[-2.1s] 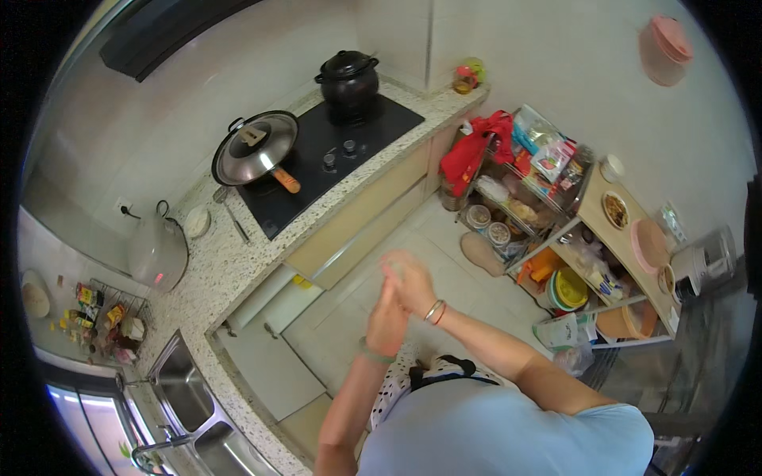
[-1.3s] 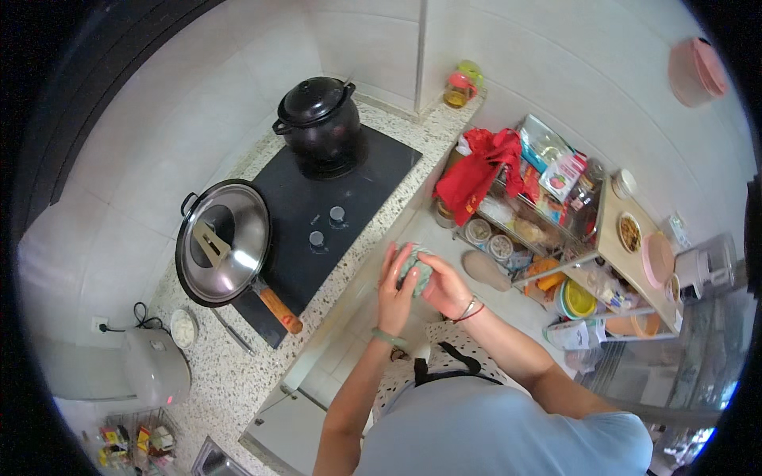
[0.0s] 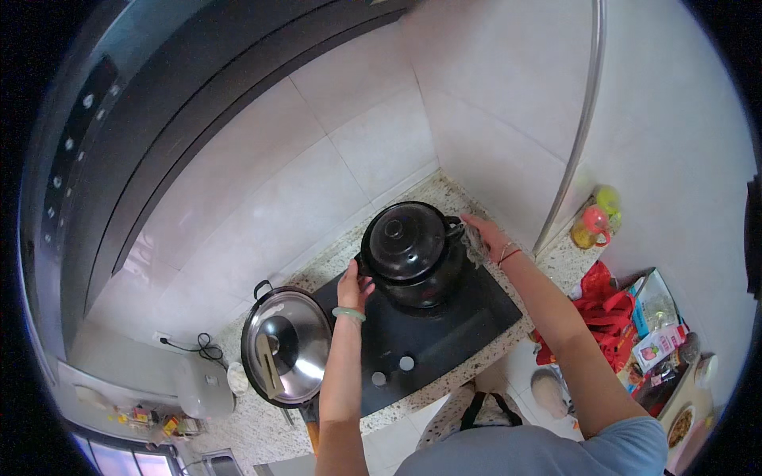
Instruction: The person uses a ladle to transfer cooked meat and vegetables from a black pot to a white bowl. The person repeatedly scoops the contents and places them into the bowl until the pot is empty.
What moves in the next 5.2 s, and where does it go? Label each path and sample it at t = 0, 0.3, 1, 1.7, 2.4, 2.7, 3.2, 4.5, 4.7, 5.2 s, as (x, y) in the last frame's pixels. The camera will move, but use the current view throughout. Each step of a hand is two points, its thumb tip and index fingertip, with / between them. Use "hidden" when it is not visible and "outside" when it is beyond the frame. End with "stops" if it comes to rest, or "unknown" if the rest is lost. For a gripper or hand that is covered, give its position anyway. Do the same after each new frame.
black clay pot: (413, 264) (412, 261) (412, 285) (426, 464) outside outside outside stops
black pot lid: (405, 239) (404, 238) (401, 276) outside outside outside hidden outside outside hidden
metal ladle: (455, 231) (453, 230) (469, 264) (480, 471) outside outside outside outside outside outside
small grey-green cloth: (475, 245) (474, 245) (483, 270) (501, 444) outside outside outside outside outside outside
left hand: (351, 259)/(361, 264) (353, 256)/(365, 263) (346, 299)/(362, 305) outside/(383, 475) outside outside unknown
right hand: (463, 217)/(459, 223) (459, 220)/(452, 222) (477, 246)/(470, 245) (493, 406)/(491, 406) outside outside outside outside outside outside

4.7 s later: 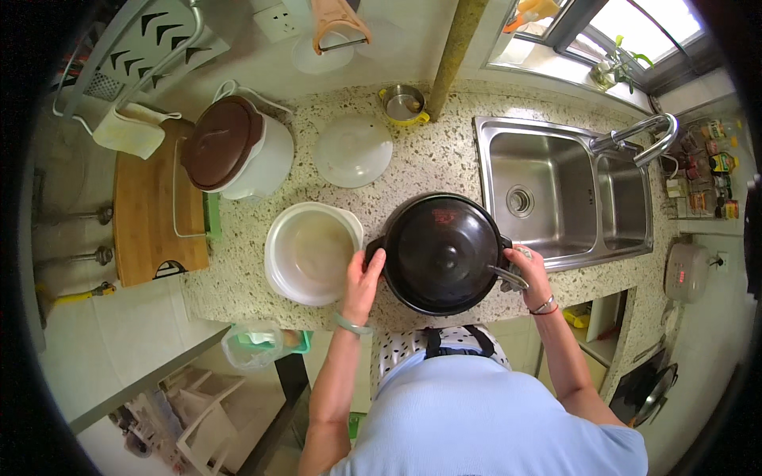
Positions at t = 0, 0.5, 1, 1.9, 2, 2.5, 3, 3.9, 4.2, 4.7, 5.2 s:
black pot lid: (445, 253) (448, 253) (452, 250) (468, 158) (471, 155) (467, 147) stops
metal ladle: (507, 276) (501, 270) (501, 270) (501, 270) (501, 270) (501, 270) (501, 270) (499, 271) (461, 272) (478, 265) (466, 268)
small grey-green cloth: (512, 278) (552, 239) (550, 229) (510, 198) (498, 202) (463, 188) (457, 188) (475, 194) (475, 194) hidden hidden
white ceramic bowl: (314, 253) (314, 253) (314, 253) (314, 253) (314, 253) (314, 253) (314, 253) (314, 253) (314, 253) (321, 250) (331, 269)
left hand: (382, 251)/(382, 251) (459, 265)/(448, 234) (456, 255)/(455, 235) (467, 157)/(464, 141) (470, 154)/(465, 139) (468, 149)/(461, 135) (469, 149)/(463, 134) (361, 254)/(360, 243) (342, 275)/(363, 274) (342, 275)/(354, 268) (354, 293)/(365, 289)
right hand: (508, 251)/(500, 255) (538, 218)/(533, 214) (535, 205)/(525, 201) (499, 202)/(503, 186) (489, 208)/(493, 188) (460, 200)/(465, 182) (459, 202)/(458, 183) (501, 290)/(496, 254) (460, 275)/(459, 267) (491, 299)/(488, 289) (487, 301)/(485, 291)

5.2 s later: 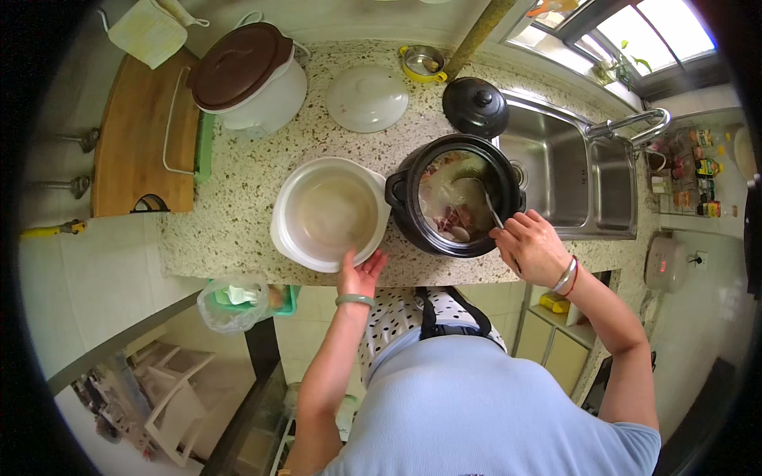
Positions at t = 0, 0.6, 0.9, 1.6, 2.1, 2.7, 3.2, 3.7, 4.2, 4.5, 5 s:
metal ladle: (489, 206) (489, 204) (490, 204) (500, 209) (494, 215) (493, 215) (496, 214) (507, 214) (502, 212) (496, 211) (498, 207)
left hand: (351, 245)/(362, 243) (434, 238)/(396, 204) (438, 237)/(406, 201) (439, 238)/(410, 202) (433, 238)/(403, 203) (431, 237)/(399, 202) (428, 237)/(400, 203) (394, 232)/(398, 211) (393, 198)/(378, 179) (398, 190)/(390, 183) (398, 218)/(392, 215)
right hand: (503, 247)/(501, 237) (485, 237)/(489, 233) (477, 245)/(482, 239) (513, 199)/(504, 211) (523, 203)/(509, 217) (526, 201)/(511, 217) (539, 199)/(522, 216) (552, 196)/(535, 213) (550, 193)/(534, 211) (537, 196)/(521, 210) (536, 187)/(524, 202)

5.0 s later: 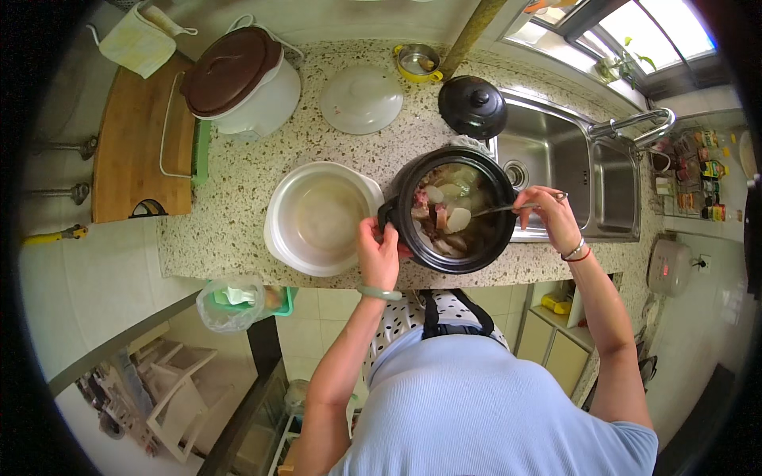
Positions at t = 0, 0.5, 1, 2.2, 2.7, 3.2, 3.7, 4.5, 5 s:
metal ladle: (493, 211) (492, 190) (482, 174) (499, 206) (406, 194) (335, 224) (338, 214) (477, 222) (463, 217)
white ceramic bowl: (324, 218) (324, 218) (324, 218) (330, 212) (331, 211) (333, 210) (337, 209) (326, 214) (326, 214)
left hand: (390, 221)/(385, 218) (396, 255)/(394, 254) (389, 258)/(392, 254) (300, 231)/(304, 225) (284, 215)/(280, 203) (289, 228)/(285, 214) (292, 227)/(285, 212) (397, 223)/(378, 194) (403, 226)/(389, 195)
right hand: (532, 191)/(520, 207) (520, 166)/(511, 187) (499, 148)/(491, 167) (550, 189)/(532, 210) (456, 155)/(440, 181) (352, 250)/(356, 247) (365, 268)/(361, 262) (484, 246)/(485, 249) (453, 236)/(456, 238)

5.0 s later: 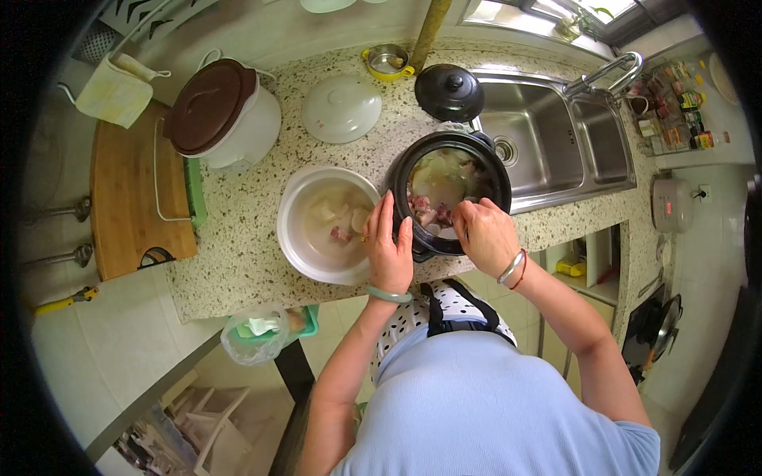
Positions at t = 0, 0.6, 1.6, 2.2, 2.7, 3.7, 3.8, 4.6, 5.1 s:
metal ladle: (464, 199) (467, 212) (462, 198) (457, 198) (475, 202) (505, 201) (509, 197) (350, 228) (344, 245)
right hand: (459, 218)/(463, 220) (476, 196)/(469, 206) (486, 186)/(476, 203) (488, 189)/(476, 207) (510, 193)/(497, 210) (561, 194)/(545, 215) (566, 188)/(549, 210) (371, 214)/(370, 228) (373, 281)/(372, 277)

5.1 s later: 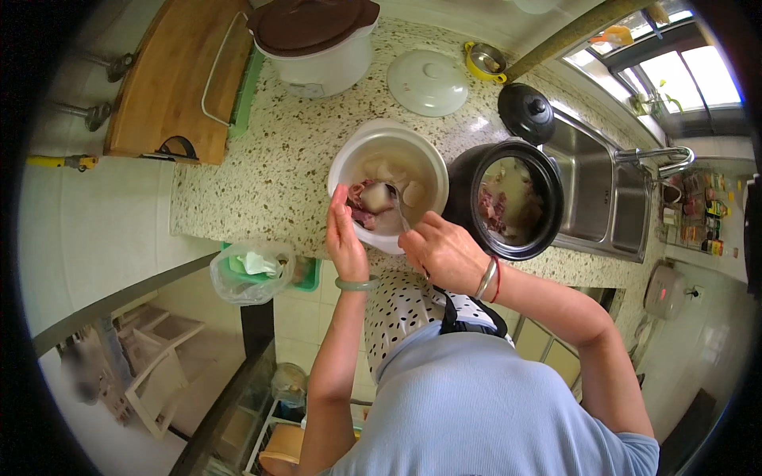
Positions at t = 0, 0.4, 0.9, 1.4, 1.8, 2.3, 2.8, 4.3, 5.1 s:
metal ladle: (400, 209) (405, 200) (530, 191) (541, 215) (513, 202) (508, 195) (507, 194) (565, 207) (421, 185)
right hand: (416, 256)/(418, 251) (429, 263)/(433, 254) (596, 204)/(568, 212) (541, 230)/(543, 234) (507, 207)/(511, 213) (527, 179)/(511, 185) (527, 189)/(511, 197) (614, 209)/(593, 223) (438, 181)/(431, 189)

